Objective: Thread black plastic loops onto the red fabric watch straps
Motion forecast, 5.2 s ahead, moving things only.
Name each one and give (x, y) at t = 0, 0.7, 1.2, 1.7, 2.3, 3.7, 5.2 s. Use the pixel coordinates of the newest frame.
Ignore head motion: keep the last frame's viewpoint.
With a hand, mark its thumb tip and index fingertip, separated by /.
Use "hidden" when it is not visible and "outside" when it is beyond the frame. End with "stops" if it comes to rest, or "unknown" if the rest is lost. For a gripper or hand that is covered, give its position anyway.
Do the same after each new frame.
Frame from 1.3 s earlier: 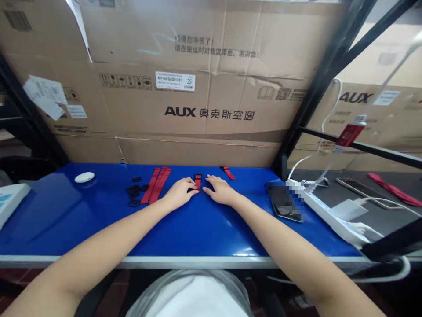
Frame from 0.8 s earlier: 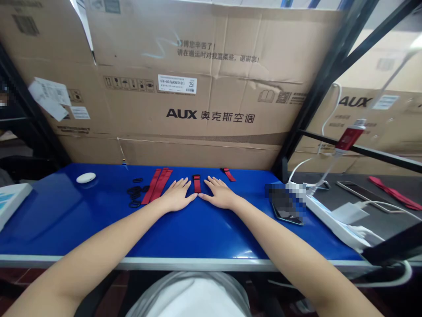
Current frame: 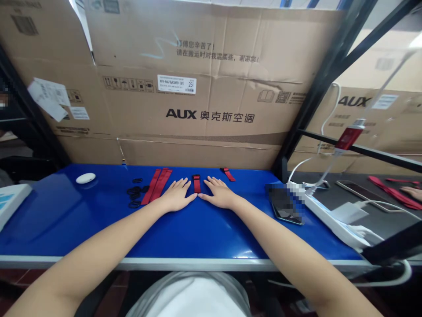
red fabric watch strap: (197, 184) (201, 179) (228, 177) stops
red fabric watch strap: (162, 185) (172, 179) (207, 190) (204, 190) (205, 198) (203, 189) (197, 190)
black plastic loop: hidden hidden hidden hidden (146, 187) (194, 185) hidden
left hand: (198, 194)/(190, 181) (190, 193)/(180, 183) (196, 192)/(204, 188) unknown
right hand: (199, 195)/(204, 180) (204, 193)/(202, 185) (210, 192)/(206, 184) (211, 192)/(209, 190) (197, 200)/(198, 196) (201, 186)/(203, 188) (199, 187)/(198, 184)

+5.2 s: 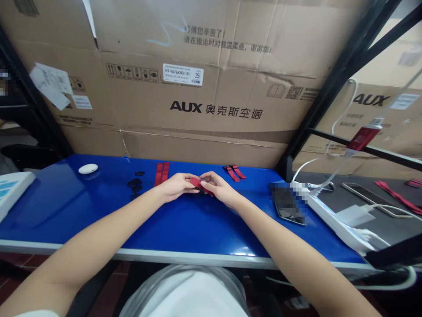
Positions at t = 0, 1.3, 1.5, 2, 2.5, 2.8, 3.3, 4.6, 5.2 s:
red fabric watch strap: (200, 185) (211, 189) (212, 189) (204, 187) (199, 184) (211, 181) (207, 186) (204, 187) (203, 187)
black plastic loop: hidden (177, 185) (177, 185) (177, 185) (177, 185) (177, 185) (178, 186) (199, 186) (202, 186)
black plastic loop: (139, 173) (147, 169) (165, 167) (198, 180) hidden hidden hidden hidden hidden
left hand: (200, 187)/(201, 180) (152, 172)/(147, 167) (171, 165)/(166, 163) (198, 182)/(199, 176) (205, 187)/(203, 177) (179, 177)/(179, 176) (182, 193)/(180, 185) (204, 189)/(204, 184) (203, 186)/(205, 183)
right hand: (202, 183)/(201, 179) (205, 186)/(207, 186) (205, 186)/(207, 186) (204, 184)/(206, 184) (202, 183)/(201, 178) (207, 177)/(211, 179) (204, 184)/(206, 185) (208, 183)/(210, 186) (203, 185)/(209, 188)

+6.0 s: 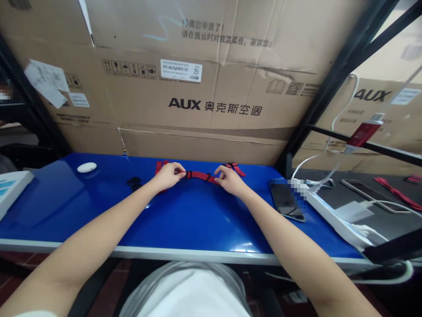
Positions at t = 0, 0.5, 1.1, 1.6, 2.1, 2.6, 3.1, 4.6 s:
red fabric watch strap: (200, 175) (200, 181) (202, 185) (201, 179) (200, 176) (204, 178) (205, 183) (196, 175)
left hand: (188, 174)/(186, 174) (203, 174)/(197, 173) (207, 181)/(205, 179) (206, 186)/(207, 174) (207, 180)/(205, 171) (205, 182)/(200, 173) (201, 183)/(194, 178) (199, 183)/(202, 184)
right hand: (213, 179)/(214, 176) (203, 180)/(205, 186) (205, 185)/(207, 190) (206, 180)/(208, 183) (206, 177)/(208, 174) (207, 184)/(202, 175) (209, 188)/(202, 181) (204, 186)/(207, 173)

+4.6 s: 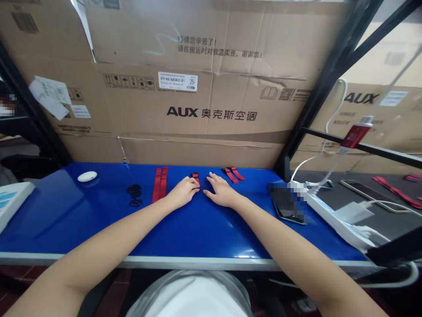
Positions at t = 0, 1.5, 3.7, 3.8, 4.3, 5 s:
red fabric watch strap: (196, 180) (227, 177) stops
red fabric watch strap: (164, 182) (164, 182) (212, 198) (210, 195) (196, 189) (194, 185)
black plastic loop: hidden hidden (134, 186) (136, 183) (183, 182) (193, 183)
left hand: (199, 189)/(202, 190) (196, 190)/(191, 179) (135, 193)/(133, 185) (141, 189)/(139, 182) (186, 178)/(187, 178) (195, 183)/(194, 178)

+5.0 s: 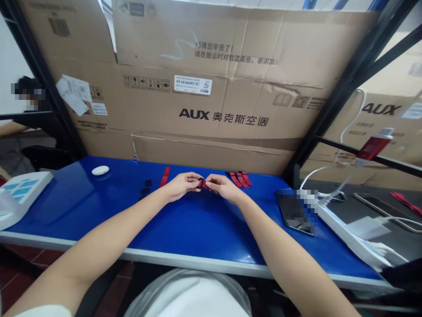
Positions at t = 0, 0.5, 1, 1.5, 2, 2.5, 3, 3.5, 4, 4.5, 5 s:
black plastic loop: (200, 183) hidden hidden hidden hidden hidden hidden (210, 185) (206, 185) hidden hidden
black plastic loop: (148, 183) (147, 184) (147, 185) (191, 179) (197, 181) (200, 183) (202, 184) (205, 185) (193, 179) hidden hidden
left hand: (203, 183)/(202, 179) (195, 185)/(194, 181) (156, 178)/(154, 177) (194, 178)/(193, 174) (199, 181)/(199, 177) (205, 186)/(205, 182) (201, 186)/(203, 182) (201, 182)/(202, 178) (193, 176)/(190, 177) (203, 174)/(199, 174) (208, 179)/(206, 179)

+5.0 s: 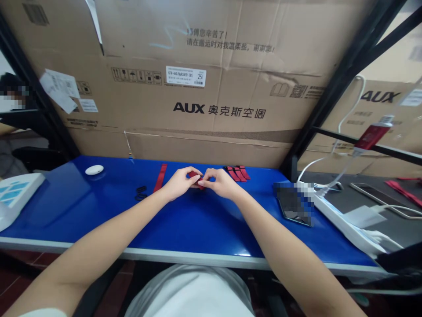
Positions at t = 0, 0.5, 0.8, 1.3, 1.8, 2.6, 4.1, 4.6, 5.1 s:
red fabric watch strap: (198, 181) (198, 177) (198, 176) (200, 182) (202, 175) (204, 177) (195, 180) (186, 168) (186, 168)
left hand: (204, 175)/(202, 175) (205, 180)/(205, 175) (205, 181)/(204, 173) (205, 187)/(206, 179) (203, 181)/(198, 171) (199, 179)/(195, 173) (196, 191)/(197, 192) (217, 181)/(217, 178) unknown
right hand: (199, 182)/(202, 186) (202, 178)/(205, 182) (203, 178)/(206, 180) (203, 181)/(209, 179) (198, 182)/(198, 173) (201, 181)/(198, 173) (208, 187)/(206, 182) stops

